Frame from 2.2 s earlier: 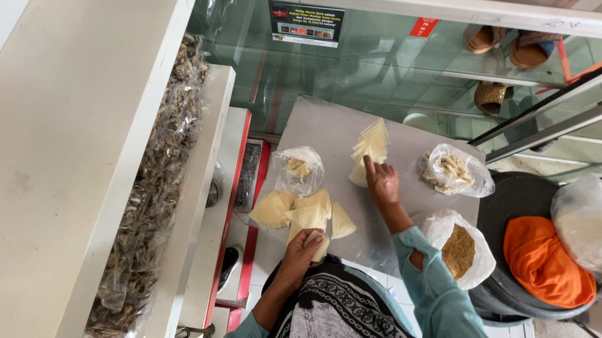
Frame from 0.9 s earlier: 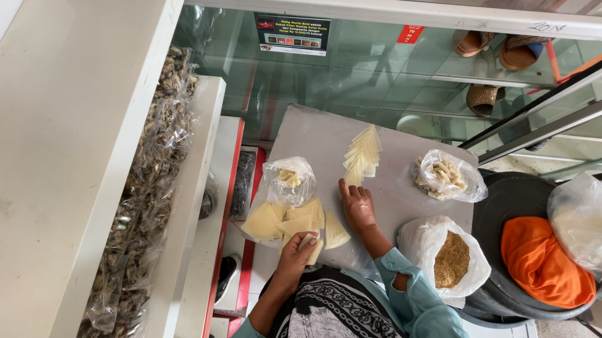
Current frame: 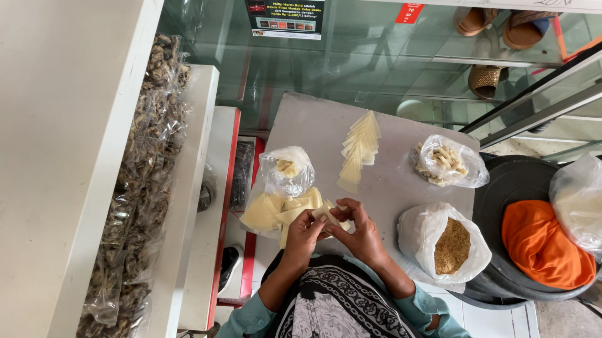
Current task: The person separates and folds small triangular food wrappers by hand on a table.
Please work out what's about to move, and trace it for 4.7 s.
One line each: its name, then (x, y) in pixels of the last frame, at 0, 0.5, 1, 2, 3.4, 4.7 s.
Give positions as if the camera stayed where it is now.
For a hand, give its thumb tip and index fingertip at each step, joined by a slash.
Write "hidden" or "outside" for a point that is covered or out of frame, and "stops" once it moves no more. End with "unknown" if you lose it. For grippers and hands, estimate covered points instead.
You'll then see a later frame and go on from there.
stack of triangular wrappers: (325, 217) (319, 221) (320, 222) (310, 224) (321, 217) (316, 223)
left hand: (323, 216)/(326, 216) (318, 218)/(318, 216) (322, 220)/(325, 220) (307, 220)/(311, 219) (317, 217)/(322, 219) (311, 217)/(314, 218)
right hand: (330, 229)/(341, 202) (333, 220)/(337, 196) (330, 225)/(337, 200) (351, 187)/(346, 170) (329, 216)/(335, 197) (341, 203)/(335, 188)

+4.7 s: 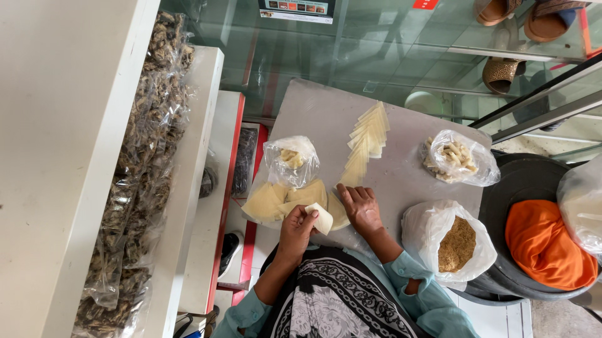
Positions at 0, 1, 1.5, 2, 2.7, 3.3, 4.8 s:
stack of triangular wrappers: (320, 218) (333, 209) (330, 213) (333, 222) (340, 212) (340, 211) (339, 218)
left hand: (315, 212)/(317, 212) (317, 210)/(329, 209) (329, 217)/(327, 216) (329, 219)/(333, 218) (346, 211)/(344, 200) (340, 203)/(342, 205) (330, 237)/(331, 214)
right hand: (346, 199)/(340, 183) (332, 222)/(342, 197) (335, 223)/(341, 202) (336, 226)/(337, 203) (361, 174)/(373, 156) (348, 208)/(361, 186) (348, 203)/(343, 191)

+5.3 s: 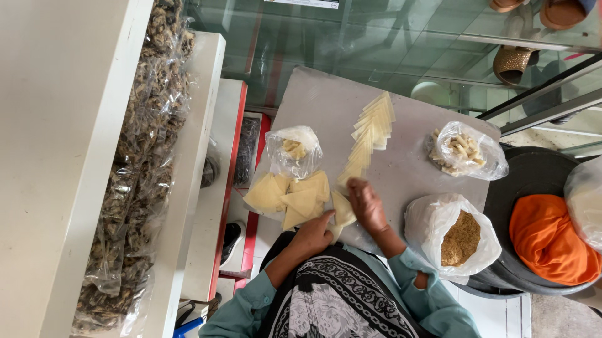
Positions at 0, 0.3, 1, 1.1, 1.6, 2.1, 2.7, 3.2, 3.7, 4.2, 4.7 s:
stack of triangular wrappers: (342, 211) (344, 211) (335, 212) (335, 212) (336, 213) (337, 211) (339, 211) (343, 213) (344, 212) (338, 214) (329, 219)
thin triangular wrapper: hidden hidden hidden hidden hidden hidden hidden hidden (380, 181) (347, 191) (344, 187)
left hand: (328, 232)/(333, 210) (330, 233)/(338, 204) (330, 237)/(341, 218) (330, 238)/(340, 219) (330, 238)/(341, 218) (330, 238)/(339, 217) (334, 232)/(340, 210) (342, 207)/(339, 191) (341, 235)/(344, 214) (337, 229)/(335, 228) (322, 234)/(321, 232)
right hand: (354, 191)/(350, 181) (378, 153)/(392, 141) (343, 204)/(336, 189) (343, 206)/(335, 190) (344, 207)/(336, 195) (345, 205)/(338, 192) (347, 197)/(352, 185) (352, 209)/(361, 193) (387, 182)/(399, 168) (349, 212)/(343, 196) (345, 213)/(337, 197)

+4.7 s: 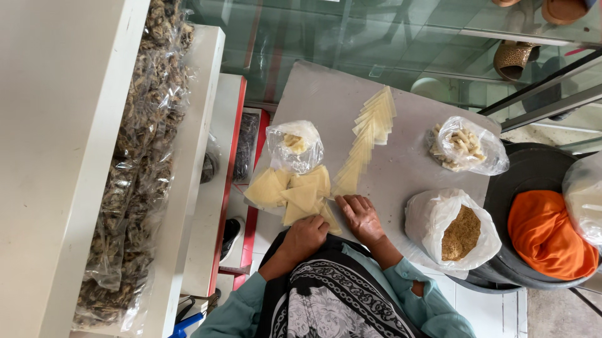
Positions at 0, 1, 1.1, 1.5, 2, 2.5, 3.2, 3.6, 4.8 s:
stack of triangular wrappers: (329, 218) (330, 216) (325, 211) (328, 208) (323, 206) (323, 211) (301, 202) stops
left hand: (322, 232)/(322, 230) (323, 229)/(323, 227) (325, 226)/(326, 219) (319, 213)/(311, 200) (317, 209)/(322, 207) (325, 217)/(322, 213) (297, 205)/(296, 197) stops
right hand: (346, 211)/(338, 195) (341, 212)/(339, 200) (341, 220)/(344, 202) (336, 213)/(347, 192) (335, 218)/(345, 195) (344, 205)/(349, 189) (354, 188)/(355, 179) (344, 213)/(335, 196) (350, 194)/(347, 182)

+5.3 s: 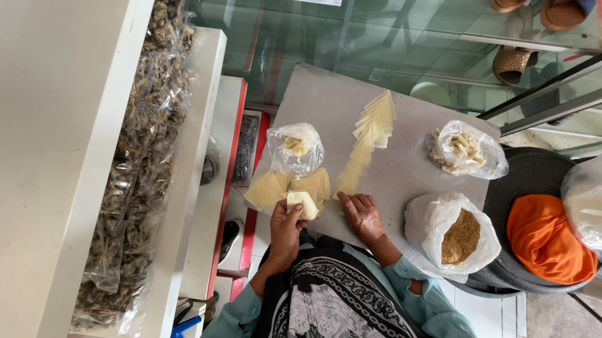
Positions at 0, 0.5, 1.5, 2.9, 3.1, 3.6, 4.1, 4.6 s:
stack of triangular wrappers: (302, 204) (301, 204) (329, 205) (305, 204) (304, 204) (304, 204) (304, 205) (312, 208)
left hand: (298, 206)/(297, 199) (298, 206)/(296, 200) (321, 210)/(329, 209) (304, 203)/(305, 199) (302, 203)/(303, 199) (302, 203)/(303, 200) (302, 203)/(303, 201) (302, 204)/(310, 204)
right hand: (346, 204)/(340, 192) (343, 211)/(336, 195) (329, 218)/(341, 194) (374, 181)/(381, 168) (355, 190)/(352, 184) (347, 218)/(339, 201) (342, 221)/(334, 205) (346, 209)/(348, 201)

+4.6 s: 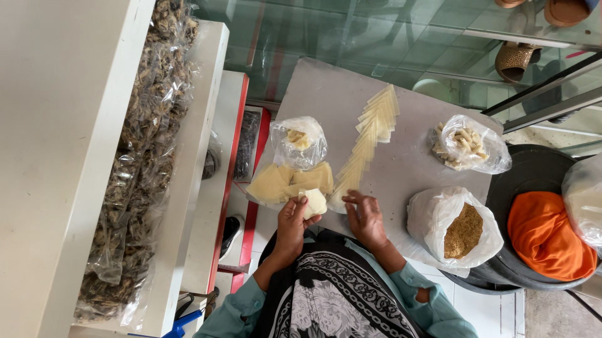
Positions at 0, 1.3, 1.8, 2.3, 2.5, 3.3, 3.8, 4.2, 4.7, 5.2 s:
stack of triangular wrappers: (313, 202) (315, 206) (320, 201) (328, 206) (329, 208) (331, 209) (331, 211) (327, 213) (306, 202) (304, 201)
thin triangular wrapper: hidden hidden hidden (329, 200) (330, 200) (331, 200) (334, 200) (343, 195) (337, 200) (341, 196)
left hand: (304, 198)/(312, 198) (311, 202)/(315, 202) (322, 205)/(324, 205) (328, 209)/(330, 206) (328, 210)/(330, 209) (327, 210)/(330, 211) (333, 211)/(332, 210) (329, 211)/(325, 209) (306, 199)/(308, 195) (303, 200)/(305, 195)
right hand: (348, 203)/(350, 195) (352, 195)/(358, 176) (332, 213)/(339, 191) (340, 208)/(347, 189) (345, 205)/(349, 188) (346, 207)/(348, 191) (345, 205)/(346, 191) (349, 200)/(353, 185) (351, 194)/(343, 182) (340, 214)/(332, 196)

